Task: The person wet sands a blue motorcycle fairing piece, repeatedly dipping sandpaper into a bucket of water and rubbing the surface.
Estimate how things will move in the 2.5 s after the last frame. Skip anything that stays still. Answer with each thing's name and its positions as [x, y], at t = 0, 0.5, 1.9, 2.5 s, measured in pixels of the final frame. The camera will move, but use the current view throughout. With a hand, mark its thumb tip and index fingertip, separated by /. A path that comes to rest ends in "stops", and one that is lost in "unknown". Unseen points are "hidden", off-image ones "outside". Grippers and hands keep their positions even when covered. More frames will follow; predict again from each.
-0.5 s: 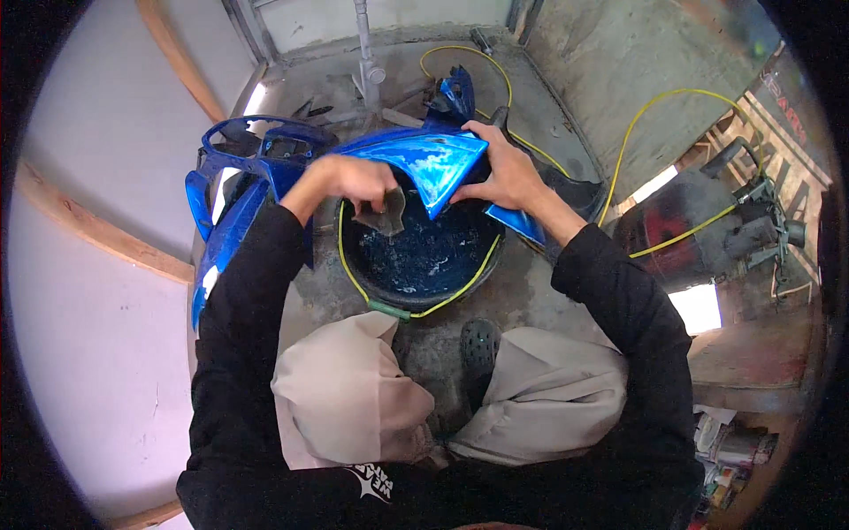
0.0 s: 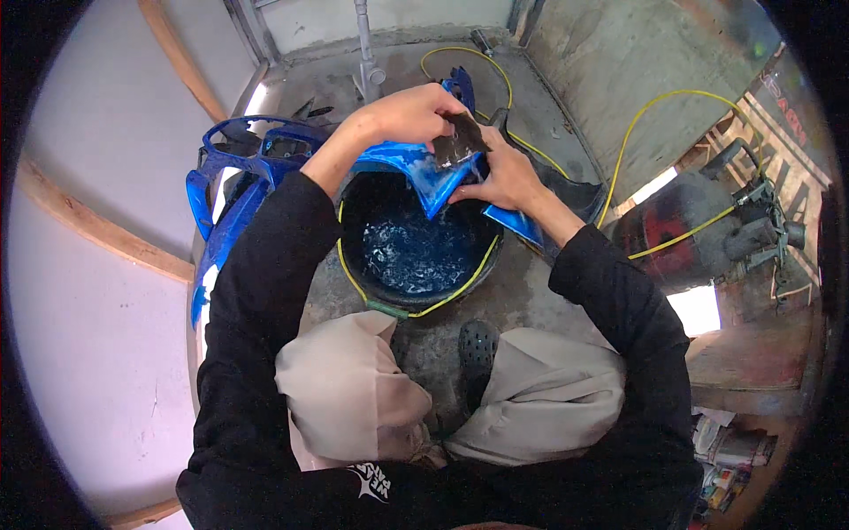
dark sandpaper piece: [459, 139] [402, 152] [411, 152] [395, 143]
left hand: [453, 132]/[472, 129] [395, 159]/[405, 137] [414, 177]/[421, 156] [400, 169]/[406, 146]

